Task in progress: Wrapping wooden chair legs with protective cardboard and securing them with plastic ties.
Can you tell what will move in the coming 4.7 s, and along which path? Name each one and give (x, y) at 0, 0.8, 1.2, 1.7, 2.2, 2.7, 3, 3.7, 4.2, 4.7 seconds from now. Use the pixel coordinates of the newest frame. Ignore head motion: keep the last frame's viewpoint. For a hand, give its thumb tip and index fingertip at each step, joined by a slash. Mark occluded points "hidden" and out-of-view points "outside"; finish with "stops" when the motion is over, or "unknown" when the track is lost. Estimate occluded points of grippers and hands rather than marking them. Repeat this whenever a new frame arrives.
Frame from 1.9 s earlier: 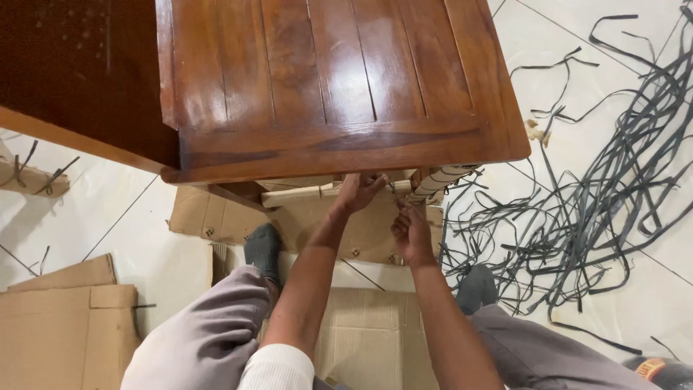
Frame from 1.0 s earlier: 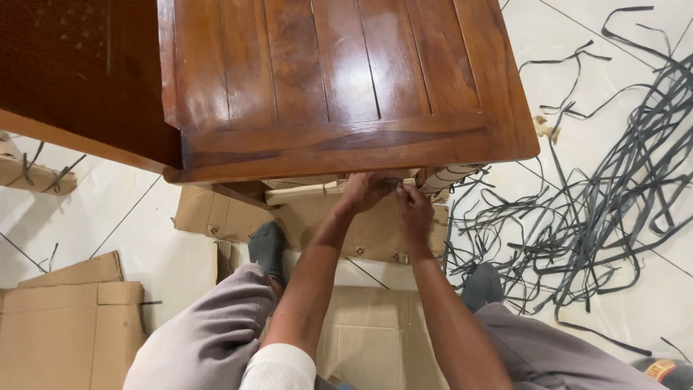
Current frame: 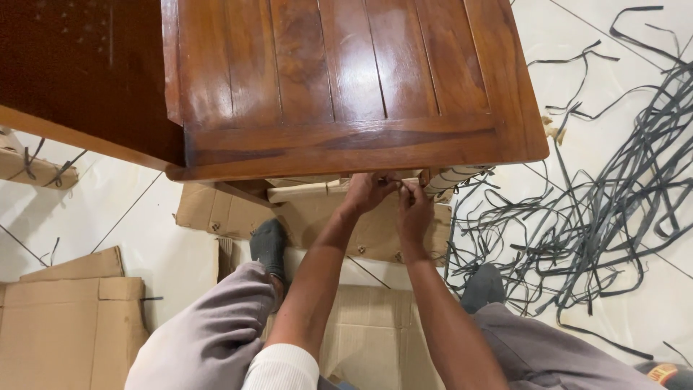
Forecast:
left hand: (397, 185)/(391, 181) (393, 182)/(393, 176) (393, 182)/(395, 178) (393, 183)/(394, 177) (393, 179)/(394, 175) (393, 177)/(390, 172) (399, 188)/(395, 172) (398, 185)/(390, 164) (402, 236)/(396, 205) (400, 261)/(405, 240)
right hand: (403, 186)/(405, 182) (401, 189)/(402, 186) (401, 189)/(397, 186) (400, 187)/(398, 187) (401, 200)/(398, 203) (398, 211)/(395, 210) (396, 216)/(393, 215) (397, 234)/(393, 236) (422, 240)/(425, 241) (441, 242)/(442, 240)

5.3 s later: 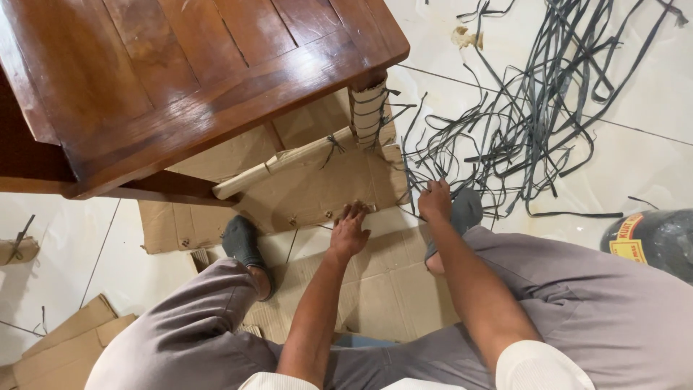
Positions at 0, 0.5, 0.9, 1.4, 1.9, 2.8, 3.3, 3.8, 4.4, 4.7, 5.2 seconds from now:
black plastic tie: (424, 186) (416, 179) (400, 188) (391, 193) (355, 186) (319, 177) (310, 175) (310, 171) (314, 172) (313, 174) (312, 163)
left hand: (368, 233)/(366, 206) (369, 231)/(366, 205) (372, 215)/(367, 196) (375, 191)/(375, 189) (352, 190)/(353, 190) (303, 162)/(295, 146) (300, 154)/(297, 149) (301, 150)/(296, 146) (303, 147)/(299, 148) (300, 148)/(297, 146) (301, 152)/(303, 149)
right hand: (425, 190)/(428, 185) (422, 165)/(425, 160) (414, 156)/(416, 153) (417, 165)/(420, 161) (358, 172)/(355, 176) (330, 180)/(330, 185) (313, 165)/(309, 162) (309, 162)/(310, 168) (319, 180)/(312, 180) (321, 188)/(316, 188) (316, 170)/(313, 156)

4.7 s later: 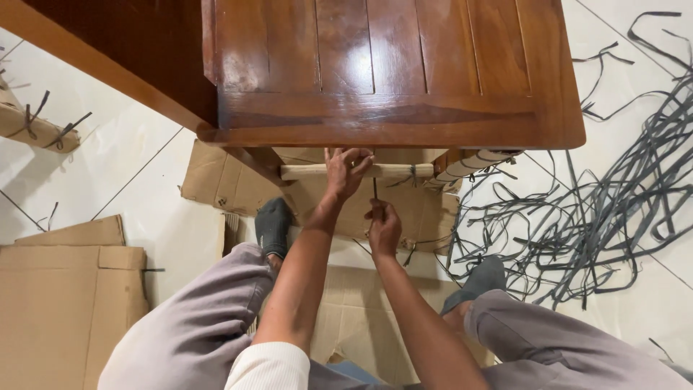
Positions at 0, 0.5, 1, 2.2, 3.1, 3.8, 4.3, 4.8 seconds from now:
black plastic tie: (375, 188) (380, 178) (379, 167) (376, 168) (376, 168) (381, 166) (377, 167) (375, 168)
left hand: (373, 159)/(369, 155) (374, 164)/(374, 161) (375, 174)/(377, 164) (377, 173)/(376, 164) (375, 168)/(374, 160) (375, 172)/(371, 160) (366, 152)/(361, 153) (363, 150)/(359, 149)
right hand: (378, 205)/(371, 201) (383, 187)/(386, 173) (381, 164)/(382, 171) (378, 174)/(378, 168) (377, 173)/(381, 168) (385, 168)/(380, 166) (383, 174)/(381, 177) (381, 182)/(378, 178)

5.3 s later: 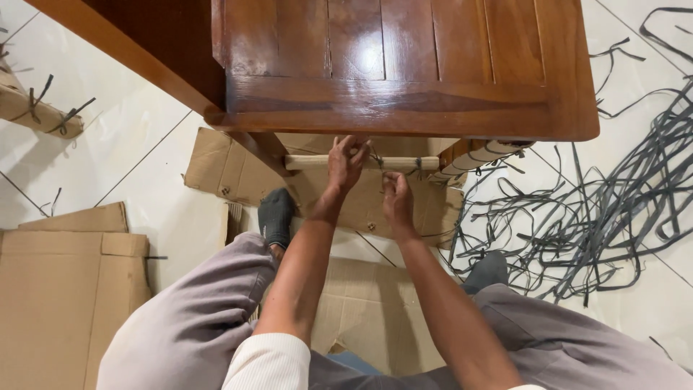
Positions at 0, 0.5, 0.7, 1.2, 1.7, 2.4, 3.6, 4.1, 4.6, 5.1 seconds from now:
left hand: (369, 142)/(363, 144) (376, 147)/(374, 150) (377, 151)/(376, 154) (379, 162)/(380, 154) (376, 163)/(375, 156) (376, 160)/(376, 155) (373, 156)/(373, 153) (370, 154)/(370, 151) stops
right hand: (386, 178)/(385, 176) (391, 171)/(389, 172) (386, 162)/(379, 159) (381, 162)/(384, 159) (384, 160)/(391, 161) (382, 164)/(382, 161) (385, 172)/(383, 176) (383, 183)/(382, 186) (381, 187)/(382, 192) (384, 198)/(384, 203)

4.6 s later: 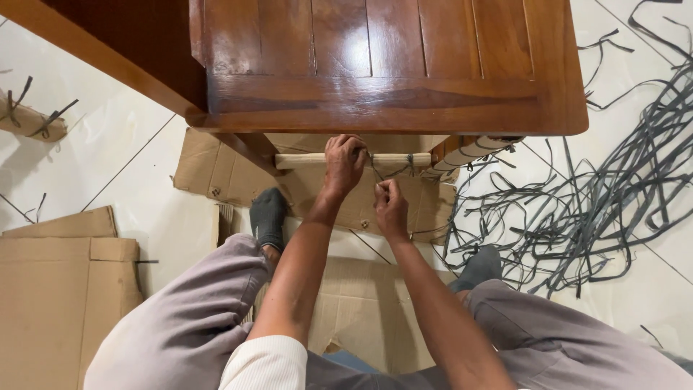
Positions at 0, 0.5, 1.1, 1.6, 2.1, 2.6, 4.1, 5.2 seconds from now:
black plastic tie: (428, 231) (428, 231) (428, 231) (444, 228) (446, 229) (420, 227) (395, 230) (385, 227)
left hand: (364, 148)/(363, 146) (369, 148)/(366, 145) (382, 162)/(370, 138) (410, 217)/(412, 199) (411, 210)/(410, 208) (402, 207)/(403, 212) (393, 195)/(396, 187) (374, 184)/(377, 186)
right hand: (376, 185)/(378, 190) (380, 196)/(380, 200) (415, 210)/(419, 213) (436, 221)/(443, 214) (427, 211)/(418, 209) (409, 217)/(403, 221) (394, 194)/(394, 199) (392, 200)/(389, 207)

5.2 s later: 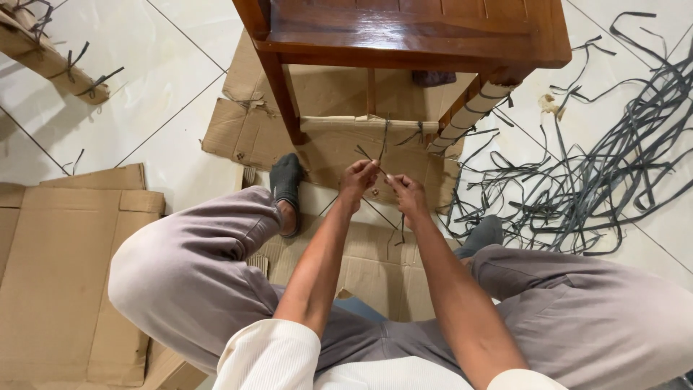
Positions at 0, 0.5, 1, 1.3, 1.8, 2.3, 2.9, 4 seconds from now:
black plastic tie: (383, 173) (376, 177) (368, 178) (363, 168) (357, 152) (355, 155) (359, 149) (358, 123)
left hand: (374, 162)/(376, 165) (373, 167)/(372, 174) (351, 123)/(349, 111) (351, 123)/(347, 118) (346, 118)/(344, 120) (356, 119)/(345, 119) (357, 116)/(350, 119) (355, 125)/(353, 131)
right hand: (390, 177)/(387, 183) (381, 176)/(379, 178) (371, 177)/(373, 181) (368, 168)/(373, 169) (363, 146)/(360, 145) (359, 146)/(360, 149) (361, 151)/(358, 146) (363, 105)/(363, 111)

